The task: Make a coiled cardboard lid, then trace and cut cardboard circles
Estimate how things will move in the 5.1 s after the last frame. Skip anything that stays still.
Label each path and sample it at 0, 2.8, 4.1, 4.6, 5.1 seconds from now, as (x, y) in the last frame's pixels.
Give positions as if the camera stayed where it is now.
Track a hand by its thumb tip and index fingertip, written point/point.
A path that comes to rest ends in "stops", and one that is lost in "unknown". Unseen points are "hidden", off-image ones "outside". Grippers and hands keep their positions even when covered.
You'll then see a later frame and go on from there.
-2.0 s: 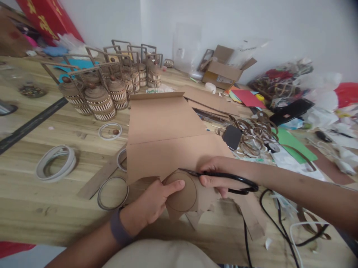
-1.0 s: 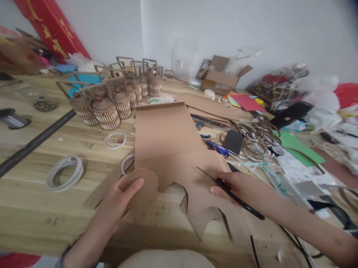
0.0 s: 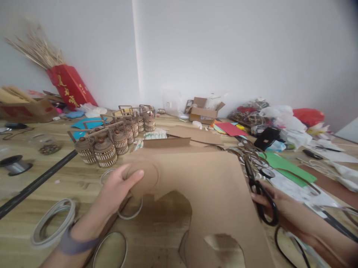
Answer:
black scissors: (257, 190) (180, 178) stops
large cardboard sheet: (193, 175) hidden (185, 131) (184, 131) (173, 137)
cardboard piece with traced circle: (143, 177) hidden hidden hidden (144, 158)

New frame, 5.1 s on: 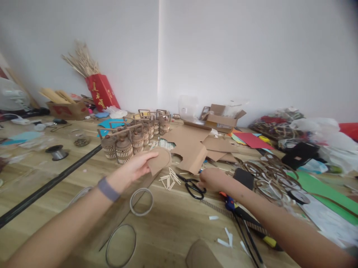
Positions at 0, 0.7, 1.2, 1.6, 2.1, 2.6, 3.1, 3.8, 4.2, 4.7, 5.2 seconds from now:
black scissors: (191, 186) (191, 186) (191, 186) (191, 186) (204, 199) (195, 235) (215, 251) outside outside stops
cardboard piece with traced circle: (159, 160) outside (141, 232) (150, 229) (154, 216) (173, 239) (180, 246) (177, 247) stops
cardboard piece with traced circle: (201, 256) (201, 265) (179, 225) (176, 214) stops
left hand: (161, 155)/(162, 152) outside/(126, 256) (141, 228)/(142, 228) (153, 227)/(151, 224) (156, 215)/(157, 214) (174, 237)/(174, 226) (187, 241)/(189, 235) (184, 240)/(186, 239) stops
right hand: (197, 182)/(200, 181) outside/(200, 251) (181, 244)/(185, 216) (202, 198)/(198, 196) (197, 199)/(195, 187) (180, 234)/(190, 220) (199, 251)/(202, 235) outside outside outside (199, 266)/outside

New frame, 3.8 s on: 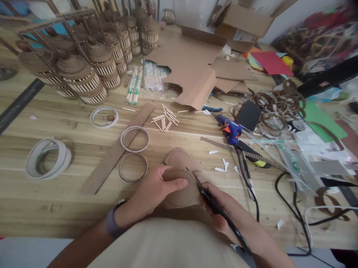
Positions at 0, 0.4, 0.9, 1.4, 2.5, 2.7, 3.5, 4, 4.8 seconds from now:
black scissors: (213, 203) (213, 206) (213, 207) (213, 208) (213, 210) stops
cardboard piece with traced circle: (180, 187) (179, 188) (179, 189) (179, 189) (180, 192) stops
right hand: (201, 214)/(196, 198) (209, 223)/(199, 206) (213, 215)/(208, 215) (210, 211)/(204, 216) (211, 213)/(208, 219) (211, 213)/(208, 219) (210, 213)/(207, 221) (210, 215)/(208, 223) (209, 214)/(208, 224)

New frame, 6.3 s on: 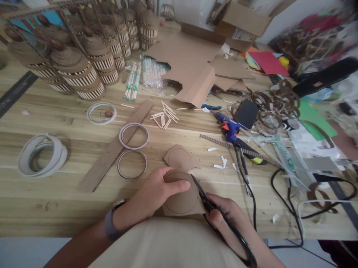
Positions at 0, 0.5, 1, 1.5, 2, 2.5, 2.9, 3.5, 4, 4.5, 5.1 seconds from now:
black scissors: (214, 209) (215, 210) (215, 212) (216, 212) (217, 212) (217, 209) (217, 210) (220, 211) (223, 212) (224, 213) (226, 214)
cardboard piece with traced circle: (181, 194) (182, 194) (182, 195) (182, 196) (182, 196) (182, 196) (182, 198) (183, 199) (183, 200) (183, 202) (183, 203)
right hand: (209, 210)/(207, 220) (210, 212)/(210, 221) (210, 212)/(208, 220) (211, 213)/(212, 222) (212, 214)/(215, 222) (213, 210)/(212, 219) (212, 210)/(214, 221) (212, 212)/(215, 222) (213, 214)/(218, 224) (212, 217)/(220, 225) (212, 218)/(224, 225)

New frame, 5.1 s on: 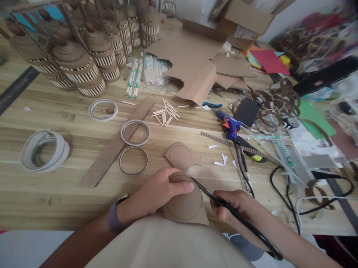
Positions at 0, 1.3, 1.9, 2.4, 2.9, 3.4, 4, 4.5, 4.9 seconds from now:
black scissors: (227, 208) (224, 206) (216, 202) (216, 199) (216, 199) (216, 201) (217, 202) (218, 203) (219, 204)
cardboard piece with traced circle: (185, 198) (185, 198) (182, 182) (182, 184) (183, 185) (183, 186) (183, 188) stops
left hand: (194, 185)/(190, 180) (195, 187)/(190, 180) (193, 174)/(191, 173) (194, 178)/(191, 175) (195, 179)/(192, 176) (195, 179)/(192, 176) (195, 181)/(191, 178) (195, 181)/(189, 177) (194, 182)/(185, 175)
right hand: (213, 211)/(224, 219) (211, 211)/(223, 216) (210, 204)/(206, 208) (215, 205)/(203, 203) (213, 203)/(205, 204) (210, 202)/(206, 208) (211, 203)/(209, 211) (211, 205)/(212, 213) (213, 206)/(214, 214)

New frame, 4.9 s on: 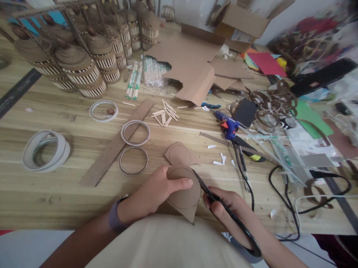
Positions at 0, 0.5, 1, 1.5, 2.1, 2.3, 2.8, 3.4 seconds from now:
black scissors: (218, 203) (219, 203) (221, 204) (222, 203) (225, 204) (224, 203) (221, 199) (223, 200)
left hand: (193, 181)/(185, 175) (193, 181)/(184, 174) (193, 182)/(184, 175) (195, 183)/(189, 178) (195, 181)/(189, 177) (194, 177)/(189, 176) (194, 179)/(192, 175) (194, 180)/(193, 176)
right hand: (211, 203)/(213, 213) (210, 203)/(214, 214) (213, 204)/(218, 214) (214, 205)/(220, 215) (216, 207)/(224, 214) (216, 208)/(222, 214) (215, 202)/(215, 210) (214, 202)/(220, 211)

